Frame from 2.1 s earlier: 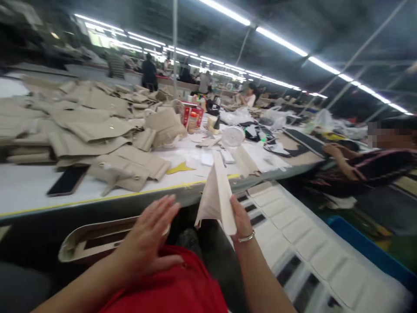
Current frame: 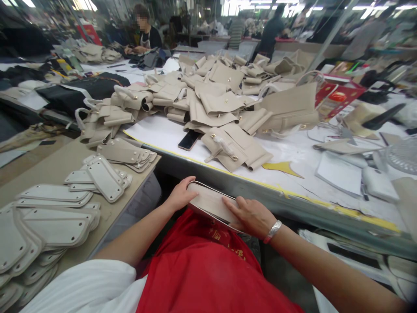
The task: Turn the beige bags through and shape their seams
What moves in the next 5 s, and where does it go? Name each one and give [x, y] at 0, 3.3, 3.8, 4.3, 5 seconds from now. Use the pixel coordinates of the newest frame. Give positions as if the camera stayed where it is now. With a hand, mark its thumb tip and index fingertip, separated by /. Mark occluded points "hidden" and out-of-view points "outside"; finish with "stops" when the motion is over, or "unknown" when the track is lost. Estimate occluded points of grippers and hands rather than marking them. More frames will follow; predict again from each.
beige bag body: [214, 211] [234, 211] [226, 215] [219, 209] [220, 209]
cream oblong base panel: [212, 204] [233, 205] [226, 211] [220, 205] [221, 206]
left hand: [197, 192]/[195, 178] [212, 200]/[214, 180] [194, 187]/[186, 195] [191, 190]/[186, 197] [190, 190]/[186, 195]

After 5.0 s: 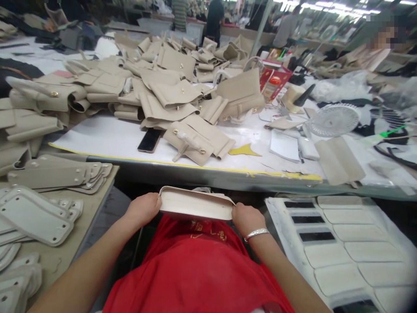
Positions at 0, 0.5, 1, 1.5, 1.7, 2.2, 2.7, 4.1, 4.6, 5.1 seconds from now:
beige bag body: [197, 207] [197, 206] [200, 207] [199, 208] [198, 207] [200, 210] [191, 206] [188, 204] [197, 207] [195, 206]
cream oblong base panel: [197, 204] [197, 204] [200, 204] [199, 205] [198, 205] [199, 206] [188, 204] [186, 202] [197, 205] [195, 204]
left hand: [160, 198]/[158, 204] [151, 187]/[156, 202] [161, 194]/[159, 201] [160, 192]/[158, 204] [158, 192]/[157, 202] [165, 196]/[154, 203] [221, 227]/[228, 212] [224, 236]/[229, 207] [160, 188]/[156, 192] [168, 195]/[164, 193]
right hand: [237, 209]/[237, 213] [228, 207]/[234, 217] unknown

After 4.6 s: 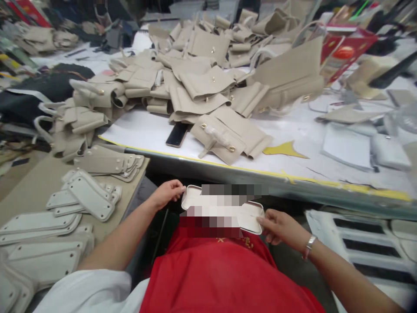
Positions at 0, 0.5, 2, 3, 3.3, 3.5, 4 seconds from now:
left hand: [186, 187]/[181, 190] [193, 196]/[189, 192] [203, 197]/[213, 197] [221, 228]/[225, 227] [220, 228]/[226, 227] [223, 228]/[227, 227] [224, 220]/[220, 222]
right hand: [255, 217]/[265, 224] [259, 217]/[265, 217] [218, 198]/[222, 194] [252, 240]/[246, 237] [252, 240]/[245, 235] [249, 237]/[244, 233] [250, 229]/[264, 224]

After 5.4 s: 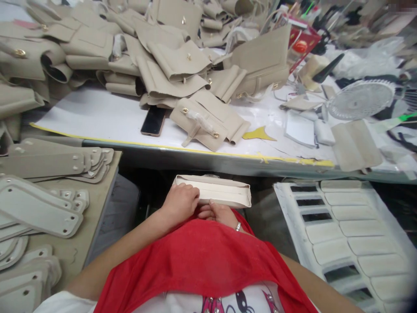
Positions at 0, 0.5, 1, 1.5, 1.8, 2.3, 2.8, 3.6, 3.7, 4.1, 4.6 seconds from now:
beige bag body: [212, 194] [212, 193] [225, 196] [213, 196] [213, 196] [214, 195] [215, 198] [223, 203] [223, 203] [221, 201] [217, 202]
cream oblong base panel: [212, 191] [212, 191] [224, 196] [213, 194] [211, 194] [212, 192] [212, 195] [223, 199] [224, 199] [221, 196] [218, 198]
yellow forked shaping tool: [259, 135] [259, 135] [259, 135] [265, 133] [266, 145] [273, 153] [263, 167] [244, 193] [244, 193] [248, 196] [247, 200]
left hand: [197, 197]/[195, 200] [181, 196]/[179, 199] [198, 202]/[205, 183] [227, 212]/[234, 185] [236, 215]/[239, 185] [249, 217]/[248, 191] [254, 218]/[250, 192] [257, 174]/[249, 192] [257, 173]/[248, 192] [252, 172]/[250, 186] [245, 186]/[241, 192]
right hand: [208, 199]/[202, 210] [178, 207]/[177, 206] [230, 202]/[222, 209] [260, 131]/[262, 130] [264, 150]/[264, 148] [278, 147]/[283, 149] unknown

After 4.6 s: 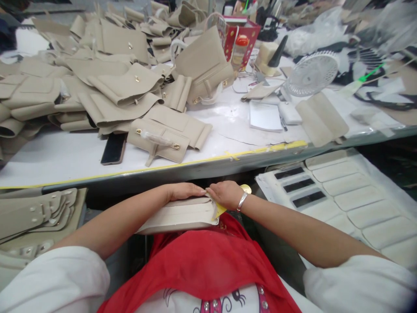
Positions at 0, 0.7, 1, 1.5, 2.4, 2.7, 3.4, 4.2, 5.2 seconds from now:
beige bag body: [180, 218] [177, 220] [179, 218] [175, 213] [174, 216] [173, 215] [174, 217] [171, 217] [175, 215]
cream oblong base panel: [180, 214] [177, 216] [179, 215] [172, 211] [171, 213] [170, 213] [171, 215] [168, 215] [172, 213]
yellow forked shaping tool: [225, 203] [212, 206] [213, 202] [258, 223] [238, 240] [234, 236] [222, 235] [249, 215] [244, 247]
left hand: [206, 193]/[207, 199] [197, 200]/[201, 202] [190, 206]/[191, 194] [216, 229]/[212, 192] [205, 213]/[213, 192] [204, 213]/[214, 194] [217, 206]/[210, 189] [213, 227]/[209, 197] [219, 225]/[216, 194]
right hand: [207, 190]/[214, 193] [194, 195]/[201, 195] [191, 189]/[200, 188] [237, 208]/[243, 211] [220, 222]/[219, 214] [217, 218]/[217, 213] [215, 215]/[221, 217] [229, 200]/[230, 195] [240, 232]/[231, 240]

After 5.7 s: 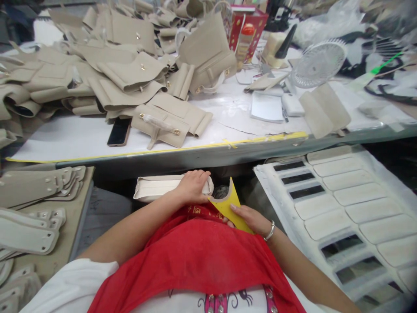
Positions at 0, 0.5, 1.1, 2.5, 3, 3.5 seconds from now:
yellow forked shaping tool: [231, 207] [224, 202] [215, 206] [220, 203] [219, 203] [222, 201]
left hand: [212, 199]/[211, 174] [202, 199]/[213, 174] [200, 206]/[207, 174] [209, 196]/[208, 190] [202, 208]/[207, 174] [206, 209]/[210, 172]
right hand: [230, 204]/[224, 221] [218, 198]/[222, 214] [214, 207]/[211, 214] [220, 207]/[211, 211] [217, 201]/[211, 204] [216, 196]/[216, 207]

